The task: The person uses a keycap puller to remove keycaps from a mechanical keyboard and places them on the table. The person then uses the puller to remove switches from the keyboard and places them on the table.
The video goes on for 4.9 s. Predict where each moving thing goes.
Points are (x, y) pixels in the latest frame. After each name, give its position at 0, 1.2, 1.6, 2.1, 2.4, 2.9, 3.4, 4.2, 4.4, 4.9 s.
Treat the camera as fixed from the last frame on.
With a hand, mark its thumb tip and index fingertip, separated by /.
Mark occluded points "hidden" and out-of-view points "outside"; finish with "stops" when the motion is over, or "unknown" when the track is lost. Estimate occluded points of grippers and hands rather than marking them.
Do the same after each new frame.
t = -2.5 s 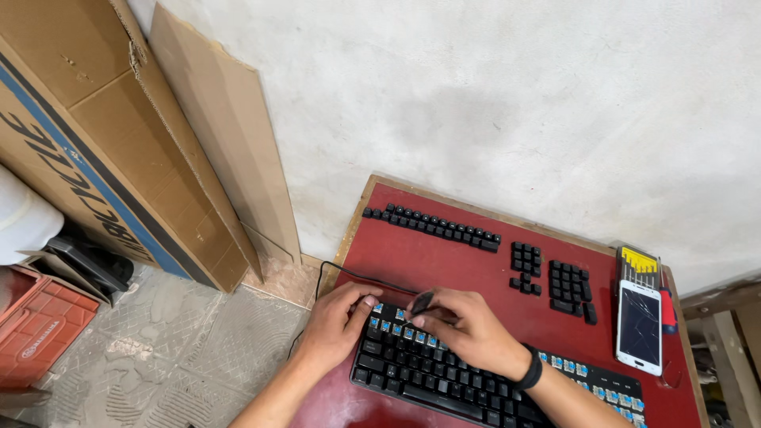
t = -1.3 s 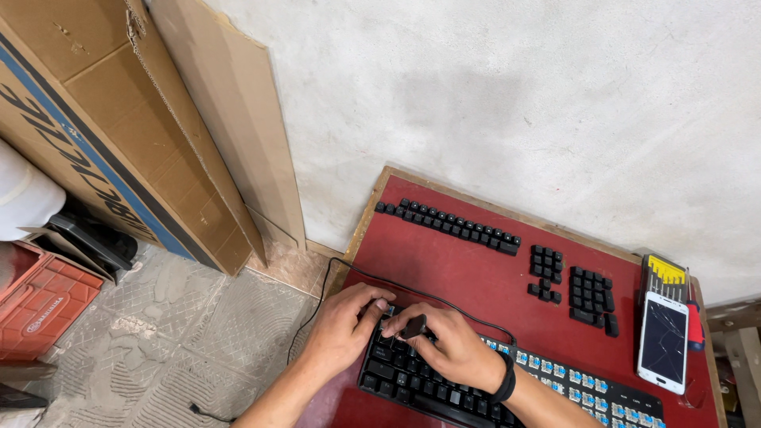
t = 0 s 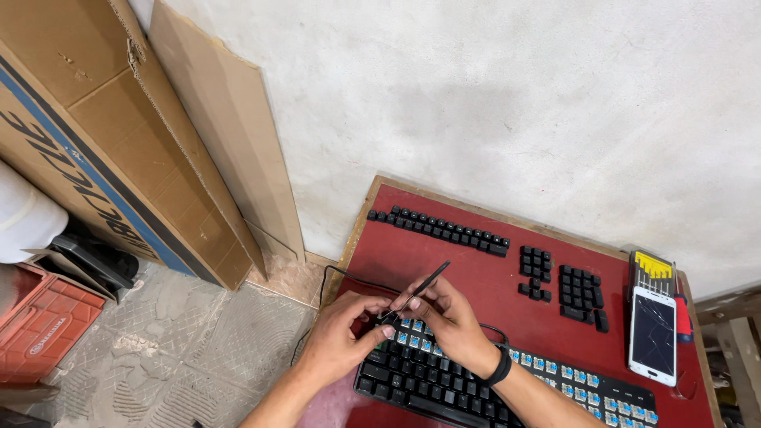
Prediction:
black-handled wire keycap puller: (420, 289) (429, 280) (429, 281) (429, 282) (425, 285) (433, 275) stops
wide black keycap: (390, 320) (398, 317) (399, 316) (399, 317) (399, 321) (395, 307) (360, 244) (369, 234) (371, 227) (372, 226)
blue keyboard switch: (385, 329) (378, 342) stops
left hand: (391, 330)/(389, 303) (375, 345)/(379, 334) (365, 347)/(365, 349) (361, 338)/(364, 339) (386, 324)/(386, 309) (386, 301)/(380, 305) (350, 251)/(344, 246) (358, 231)/(355, 235) (361, 228)/(359, 229) (362, 226)/(359, 228)
right hand: (412, 300)/(410, 294) (423, 285)/(422, 282) (423, 286)/(421, 281) (423, 288)/(420, 285) (417, 297)/(411, 292) (428, 285)/(423, 280) stops

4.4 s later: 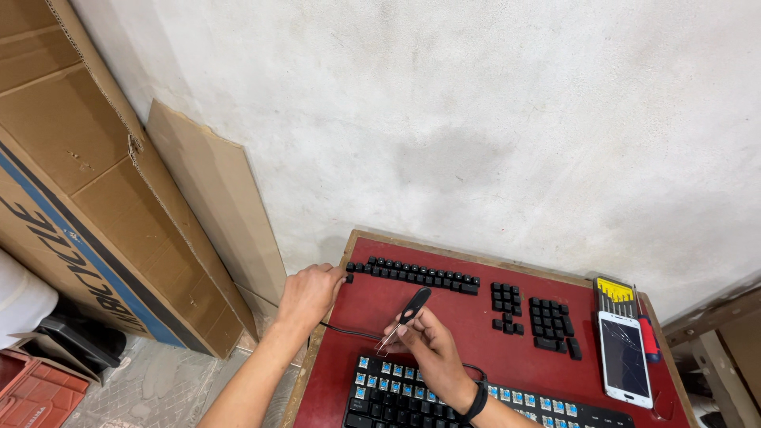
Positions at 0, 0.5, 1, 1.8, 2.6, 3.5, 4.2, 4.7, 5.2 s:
black-handled wire keycap puller: (405, 317) (406, 318) (406, 317) (406, 317) (405, 317) (433, 362) (422, 359) (380, 367) (387, 372)
left hand: (340, 280)/(339, 280) (341, 277)/(339, 279) (343, 278)/(344, 266) (342, 279)/(345, 262) (358, 385)/(362, 376) (340, 286)/(328, 263) (365, 373)/(370, 363) (353, 389)/(360, 382) (351, 395)/(358, 387)
right hand: (401, 325)/(396, 324) (401, 326)/(396, 325) (401, 326)/(395, 323) (401, 325)/(395, 324) (398, 334)/(401, 326) (426, 378)/(420, 364) (415, 379)/(420, 370) (378, 382)/(381, 377) (387, 374)/(380, 374)

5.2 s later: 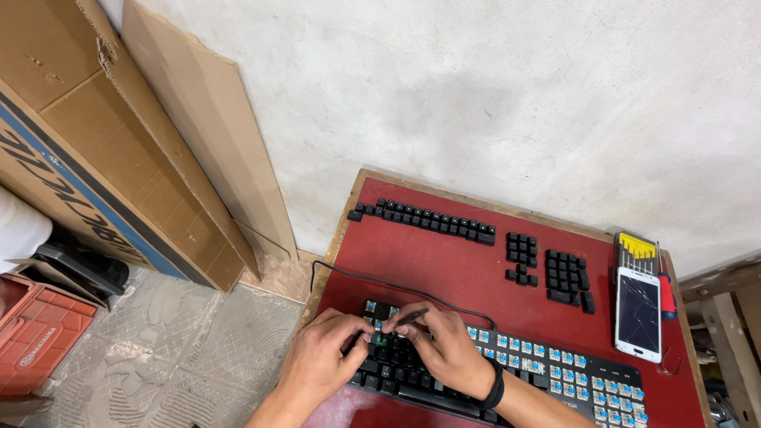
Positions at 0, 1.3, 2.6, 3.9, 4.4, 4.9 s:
black-handled wire keycap puller: (402, 321) (436, 287) (439, 291) (449, 277) stops
small black keycap: (383, 336) (406, 313) (399, 303) (365, 243) (362, 240) (369, 222)
left hand: (361, 340)/(368, 333) (386, 350)/(391, 337) (392, 338)/(381, 313) (361, 250)/(358, 240) (360, 241)/(361, 239) (368, 225)/(369, 222)
right hand: (401, 323)/(394, 323) (432, 296)/(430, 291) (431, 302)/(429, 296) (441, 288)/(437, 276) stops

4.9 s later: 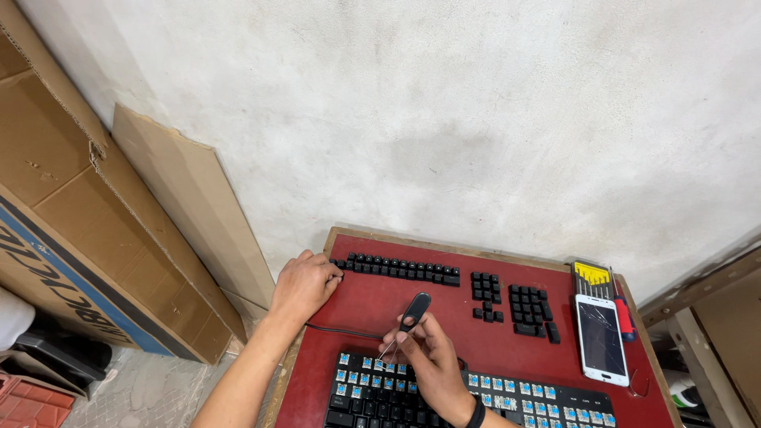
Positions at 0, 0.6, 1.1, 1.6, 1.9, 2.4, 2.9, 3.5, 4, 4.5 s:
black-handled wire keycap puller: (408, 321) (408, 322) (398, 327) (377, 366) (374, 379) (377, 368) (382, 370) (402, 333) (408, 329) (410, 326)
small black keycap: (376, 395) (376, 395) hidden hidden hidden hidden (367, 384) (376, 369) (380, 362) (381, 356)
left hand: (338, 278)/(340, 275) (335, 277)/(338, 273) (360, 363)/(366, 354) (348, 391)/(353, 386) (348, 392)/(353, 385) (350, 391)/(352, 387) (350, 393)/(352, 386) (376, 377)/(364, 368) (361, 388)/(363, 376) (368, 394)/(368, 388)
right hand: (401, 332)/(397, 321) (401, 333)/(397, 322) (389, 342)/(389, 330) (373, 380)/(368, 367) (372, 386)/(366, 377) (375, 382)/(369, 367) (383, 370)/(374, 371) (398, 345)/(396, 330) (402, 339)/(405, 328) (405, 333)/(407, 325)

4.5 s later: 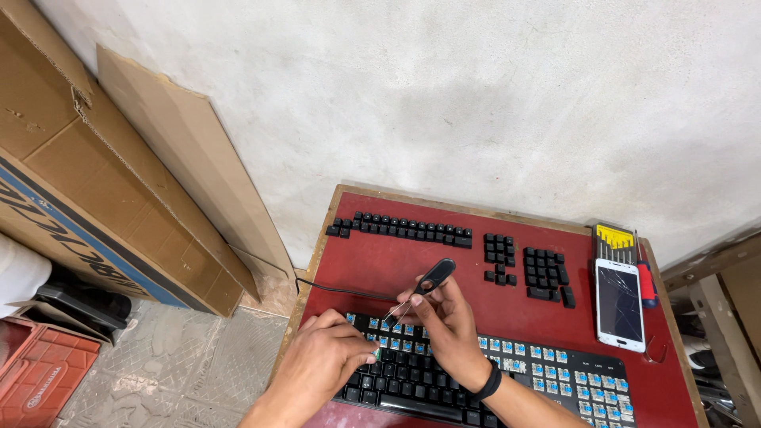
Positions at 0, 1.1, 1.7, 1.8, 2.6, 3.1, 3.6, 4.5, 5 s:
black-handled wire keycap puller: (421, 290) (418, 291) (419, 293) (420, 290) (423, 289) (423, 289) (422, 288) (410, 321) (396, 344)
small black keycap: (390, 320) (389, 324) (396, 319) (397, 320) (354, 254) (358, 235) stops
left hand: (376, 356)/(375, 351) (380, 351)/(373, 327) (399, 333)/(393, 315) (398, 332)/(393, 315) (335, 254)/(341, 265) (350, 232)/(348, 242) (354, 236)/(350, 237) (377, 340)/(382, 333) (380, 343)/(383, 338)
right hand: (415, 297)/(417, 289) (409, 304)/(408, 293) (413, 305)/(409, 289) (414, 302)/(409, 287) (416, 300)/(410, 284) (417, 301)/(409, 289) (415, 300)/(409, 283) (404, 336)/(397, 319) (396, 348)/(385, 347)

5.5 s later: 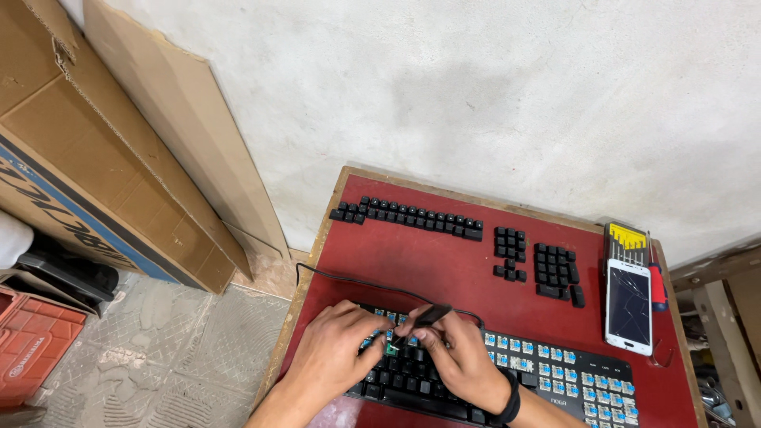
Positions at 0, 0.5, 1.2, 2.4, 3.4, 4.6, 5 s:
black-handled wire keycap puller: (422, 322) (434, 308) (435, 310) (445, 300) (445, 302) (450, 297) (450, 295)
small black keycap: (397, 341) (399, 332) (402, 340) (411, 331) (409, 332) (415, 326) (415, 325)
left hand: (382, 339)/(387, 328) (402, 343)/(394, 327) (397, 345)/(384, 349) (397, 359)/(385, 347) (383, 349)/(386, 352) (376, 343)/(388, 346) (389, 357)/(380, 346)
right hand: (421, 328)/(410, 323) (429, 319)/(426, 304) (430, 321)/(430, 308) (436, 309)/(435, 294) (435, 312)/(434, 296) (444, 304)/(444, 290) (443, 303)/(443, 292)

